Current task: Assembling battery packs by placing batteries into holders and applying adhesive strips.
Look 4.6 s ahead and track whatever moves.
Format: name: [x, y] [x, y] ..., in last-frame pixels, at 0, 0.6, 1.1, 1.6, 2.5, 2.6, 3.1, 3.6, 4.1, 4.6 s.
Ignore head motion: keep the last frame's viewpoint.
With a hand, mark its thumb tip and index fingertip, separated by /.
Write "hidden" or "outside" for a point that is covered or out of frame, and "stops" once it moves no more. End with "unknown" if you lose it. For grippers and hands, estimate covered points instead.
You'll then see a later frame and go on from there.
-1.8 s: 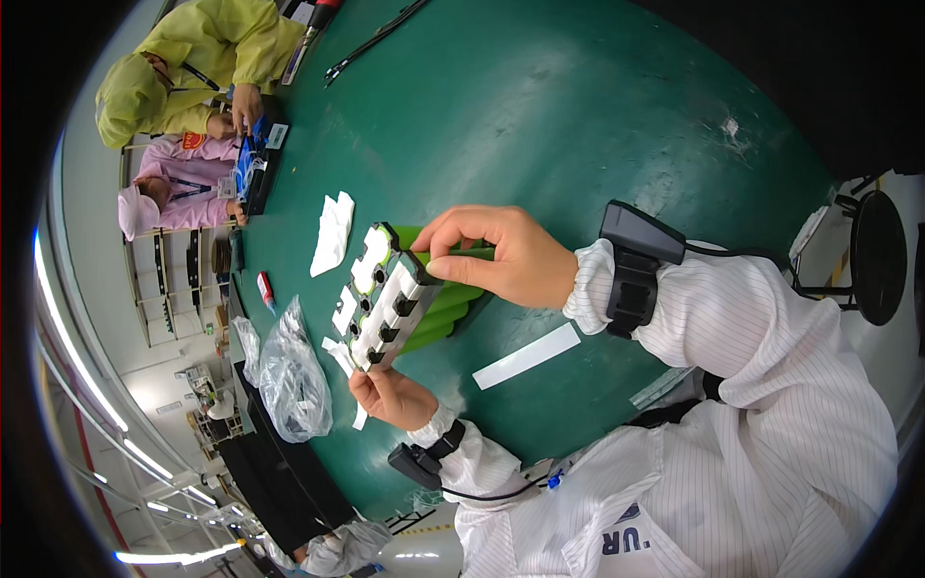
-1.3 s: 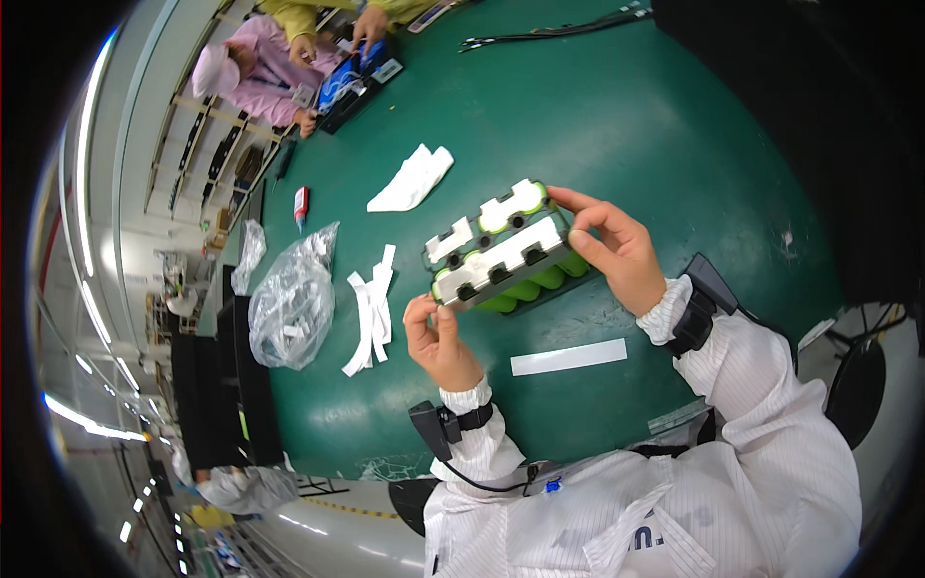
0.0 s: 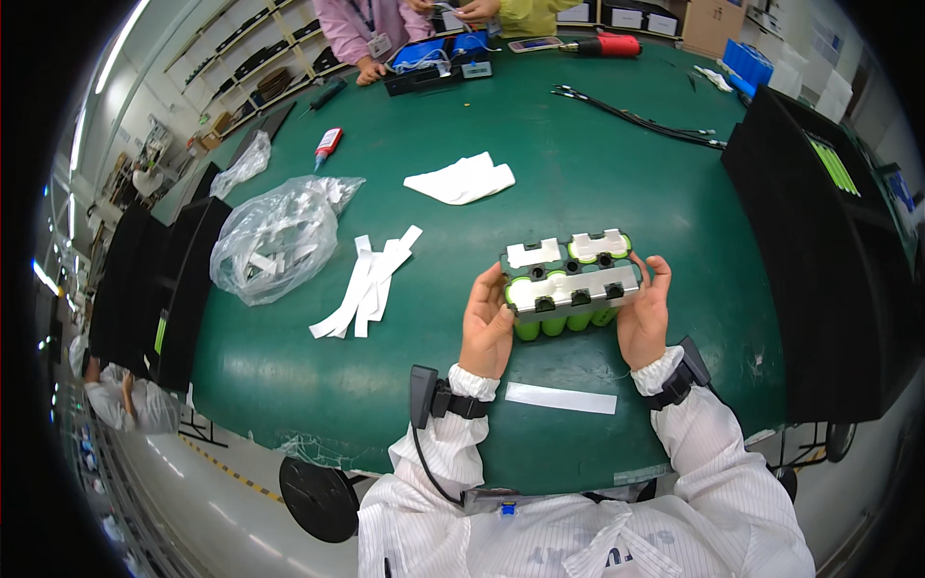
green battery pack in black holder: [569, 282] [584, 274] [589, 274] [569, 284] [552, 280] stops
left hand: [510, 305]/[501, 263] [529, 294]/[521, 254] [511, 284]/[526, 253] [495, 291]/[507, 259] [535, 324]/[472, 263] [534, 324]/[472, 265] [519, 313]/[480, 277] [532, 314]/[472, 277] [513, 308]/[489, 282] [490, 316]/[480, 283]
right hand: [645, 285]/[645, 258] [649, 267]/[621, 255] [643, 268]/[623, 256] [634, 288]/[616, 257] [582, 323]/[610, 243] [578, 322]/[609, 243] [569, 314]/[609, 245] [566, 312]/[608, 245] [582, 306]/[614, 244] [626, 290]/[617, 248]

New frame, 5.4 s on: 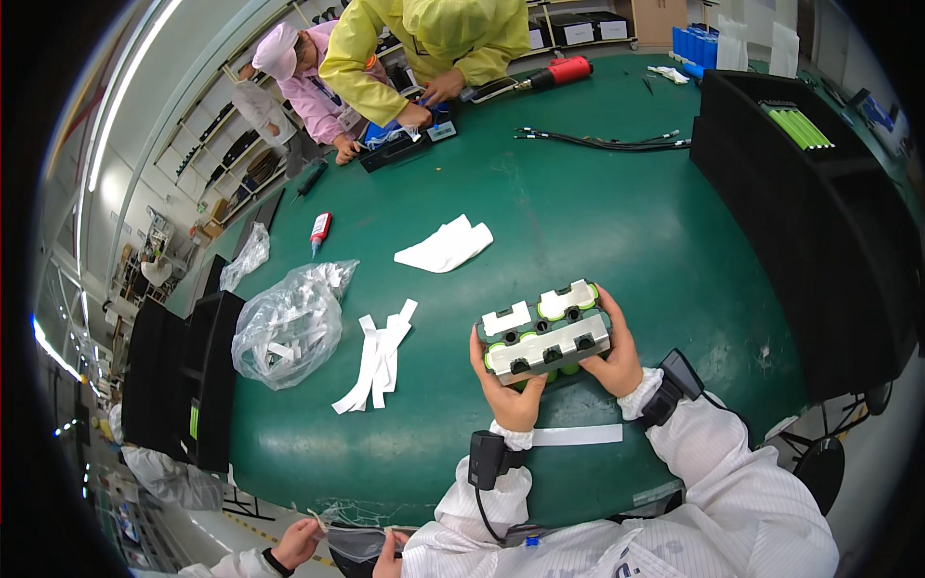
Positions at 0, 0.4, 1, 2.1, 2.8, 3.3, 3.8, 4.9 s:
green battery pack in black holder: [545, 332] [548, 334] [557, 327] [539, 331] [508, 335] [521, 337] [563, 300] [557, 318]
left hand: [548, 369]/[474, 332] [549, 364]/[479, 336] [542, 387]/[463, 316] [527, 373]/[462, 322] [380, 382]/[393, 367] [372, 418]/[375, 413] [486, 369]/[552, 355] [462, 364]/[466, 320]
right hand: [575, 356]/[595, 287] [564, 360]/[599, 288] [602, 354]/[598, 268] [584, 352]/[584, 275] [590, 300]/[562, 311] [584, 369]/[604, 327] [632, 282]/[625, 254] [575, 359]/[601, 268]

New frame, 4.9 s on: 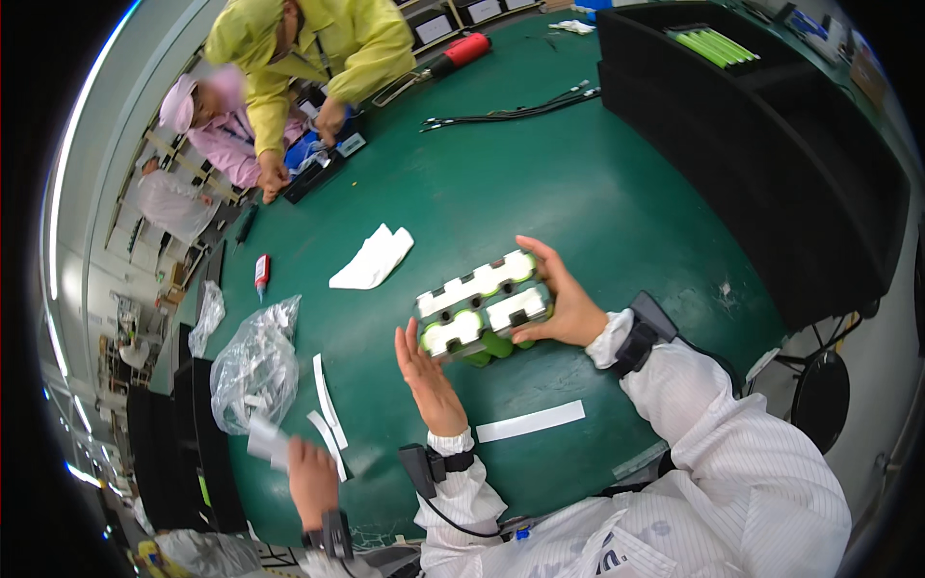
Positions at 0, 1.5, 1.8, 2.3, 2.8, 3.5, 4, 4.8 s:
green battery pack in black holder: [484, 306] [470, 310] [466, 311] [462, 311] [458, 311] [490, 305] [501, 305] [507, 291]
left hand: [402, 374]/[400, 329] [407, 357]/[393, 331] [401, 369]/[384, 342] [435, 353]/[418, 331] [438, 349]/[426, 338] [483, 346]/[427, 314] [496, 345]/[438, 326] [502, 335]/[427, 312]
right hand: [513, 344]/[520, 243] [499, 338]/[522, 266] [496, 337]/[522, 274] [491, 340]/[519, 262] [493, 341]/[521, 267] [512, 338]/[535, 258] [526, 326]/[546, 251] [540, 303]/[560, 234]

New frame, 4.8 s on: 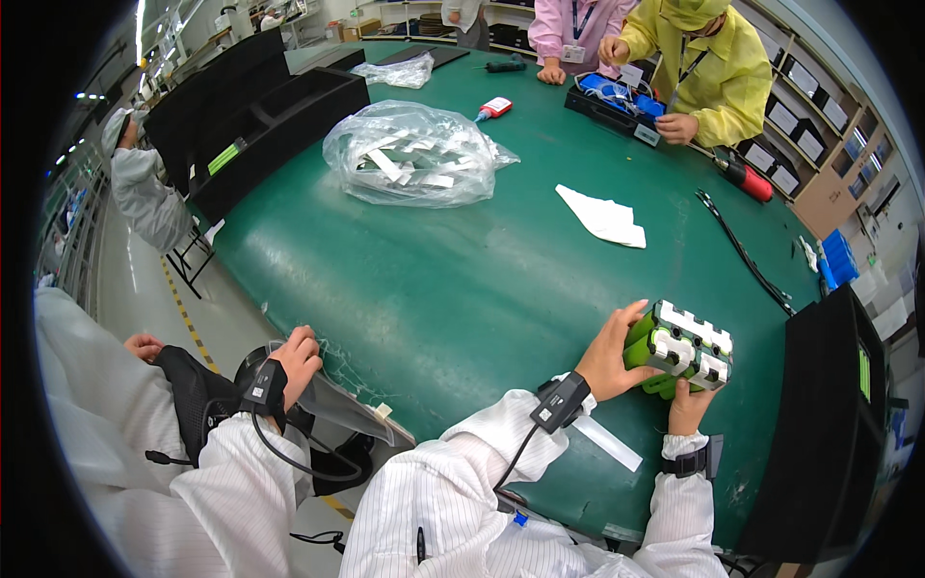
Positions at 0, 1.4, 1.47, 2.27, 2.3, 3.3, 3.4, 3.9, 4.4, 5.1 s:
green battery pack in black holder: [681, 350] [662, 350] stops
left hand: [657, 370]/[643, 302] [632, 366]/[621, 303] [628, 366]/[620, 305] [616, 366]/[609, 306] [615, 366]/[609, 306] [624, 365]/[610, 307] unknown
right hand: [681, 377]/[720, 356] [644, 382]/[697, 348] stops

